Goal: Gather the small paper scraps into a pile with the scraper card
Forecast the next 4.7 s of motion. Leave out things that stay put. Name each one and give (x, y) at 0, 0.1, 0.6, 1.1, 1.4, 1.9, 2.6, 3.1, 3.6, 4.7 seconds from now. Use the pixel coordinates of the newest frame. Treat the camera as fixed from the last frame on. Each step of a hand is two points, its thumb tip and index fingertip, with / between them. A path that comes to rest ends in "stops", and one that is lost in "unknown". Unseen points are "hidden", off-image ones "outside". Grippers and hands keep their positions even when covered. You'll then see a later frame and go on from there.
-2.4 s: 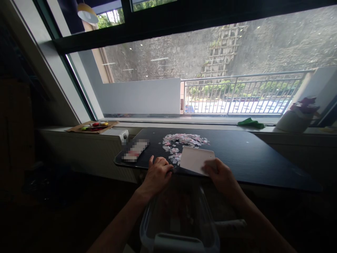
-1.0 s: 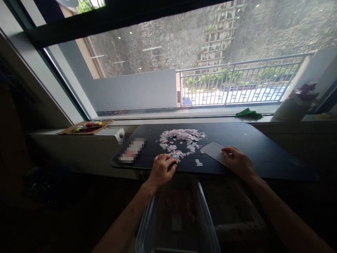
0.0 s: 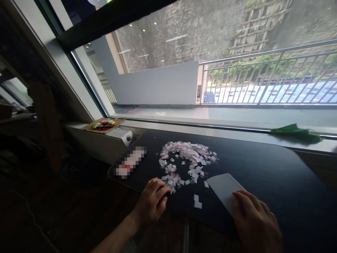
white scraper card: (230, 193) (230, 193) (230, 193) (230, 193) (230, 193) (230, 193) (230, 193) (229, 193) (246, 197) hidden
clear plastic bin: (161, 238) (161, 238) (161, 238) (161, 238) (161, 238) (153, 252) outside outside stops
left hand: (163, 197)/(171, 191) (163, 197)/(171, 191) (165, 198)/(172, 191) (166, 193)/(172, 189) (153, 193)/(159, 188) unknown
right hand: (235, 202)/(230, 194) (236, 201)/(230, 195) (237, 199)/(234, 194) (234, 193)/(228, 190) (263, 225)/(251, 211) outside/(227, 238) outside (232, 205)/(243, 187) (253, 191)/(251, 189) unknown

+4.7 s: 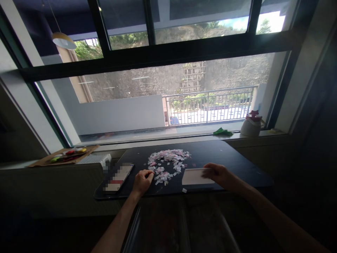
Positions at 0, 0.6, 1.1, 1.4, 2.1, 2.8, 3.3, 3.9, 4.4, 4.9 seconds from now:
white scraper card: hidden (203, 167) (200, 170) (198, 173) (178, 177) (198, 188) (188, 177) (187, 176) (190, 175) (190, 177)
left hand: (152, 173)/(155, 175) (152, 173)/(155, 175) (152, 173)/(155, 174) (151, 174)/(154, 172) (152, 174)/(155, 173) (153, 174)/(156, 173) (169, 196)/(174, 193) (169, 199)/(174, 189) (168, 199)/(171, 193) (159, 191)/(166, 186)

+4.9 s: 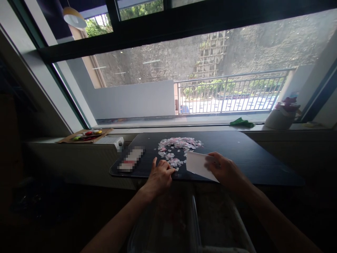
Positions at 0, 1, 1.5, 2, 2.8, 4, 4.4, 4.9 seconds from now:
white scraper card: (202, 166) (211, 164) (213, 164) (216, 164) (188, 172) (193, 167) (194, 166) (194, 162)
left hand: (168, 175)/(176, 172) (173, 183)/(178, 178) (170, 183)/(175, 176) (163, 167)/(167, 163) (160, 163)/(163, 160) stops
right hand: (207, 163)/(205, 158) (214, 161)/(213, 157) (216, 162)/(218, 158) (220, 163)/(221, 159) (194, 169)/(193, 165) (196, 164)/(195, 159) (197, 162)/(195, 157) (198, 157)/(195, 152)

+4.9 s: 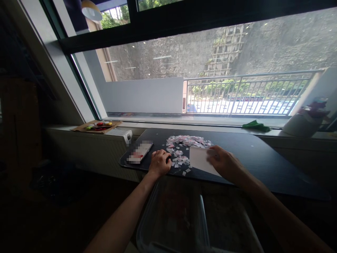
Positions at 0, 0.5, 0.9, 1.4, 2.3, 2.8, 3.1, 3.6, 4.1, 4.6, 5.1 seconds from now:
white scraper card: (204, 161) (206, 158) (209, 160) (209, 165) (217, 163) (208, 159) (210, 162) (219, 159) (215, 160) (203, 167) (197, 171)
right hand: (209, 156)/(205, 152) (210, 155)/(208, 150) (216, 156)/(212, 151) (215, 160)/(212, 157) (220, 158)/(217, 154) (213, 157)/(210, 152) (215, 158)/(211, 153) (229, 159)/(226, 155) (224, 159)/(222, 156) (213, 168)/(208, 164) (209, 171)/(203, 167)

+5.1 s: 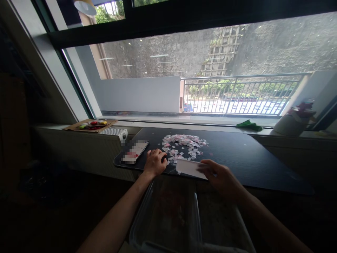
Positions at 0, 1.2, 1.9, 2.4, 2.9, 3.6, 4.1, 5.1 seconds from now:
white scraper card: (192, 169) (224, 171) (217, 160) (194, 168) (187, 175) (205, 176) (192, 174) (210, 163)
left hand: (164, 159)/(167, 156) (164, 158)/(166, 156) (164, 158)/(167, 156) (165, 159)/(167, 156) (165, 159)/(168, 157) (165, 159)/(167, 156) (165, 159)/(168, 157) (176, 169)/(178, 172)
right hand: (203, 169)/(198, 165) (236, 171)/(234, 170) (228, 164)/(223, 161) (206, 172)/(199, 168) (202, 184)/(192, 180) (216, 183)/(210, 177) (202, 175)/(197, 173) (219, 164)/(216, 162)

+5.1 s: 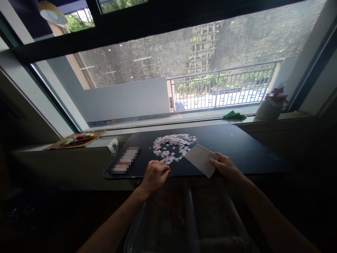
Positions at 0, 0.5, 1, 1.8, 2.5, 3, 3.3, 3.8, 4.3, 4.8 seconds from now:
white scraper card: (202, 160) (203, 161) (200, 158) (189, 153) (185, 153) (183, 155) (182, 155) (178, 157) (183, 158) (183, 162)
left hand: (169, 171)/(171, 173) (168, 174)/(172, 177) (169, 180)/(169, 184) (160, 160)/(162, 162) (159, 160)/(162, 162) (159, 161)/(162, 162) (158, 160)/(162, 161) (157, 161)/(162, 160) (157, 162)/(163, 162) (154, 158)/(158, 158)
right hand: (209, 159)/(207, 158) (210, 159)/(208, 157) (204, 159)/(208, 146) (195, 152)/(196, 151) (190, 152)/(191, 151) (187, 154)/(190, 153) (186, 154)/(189, 154) (182, 158)/(186, 157) (187, 158)/(189, 157) (188, 161)/(191, 159)

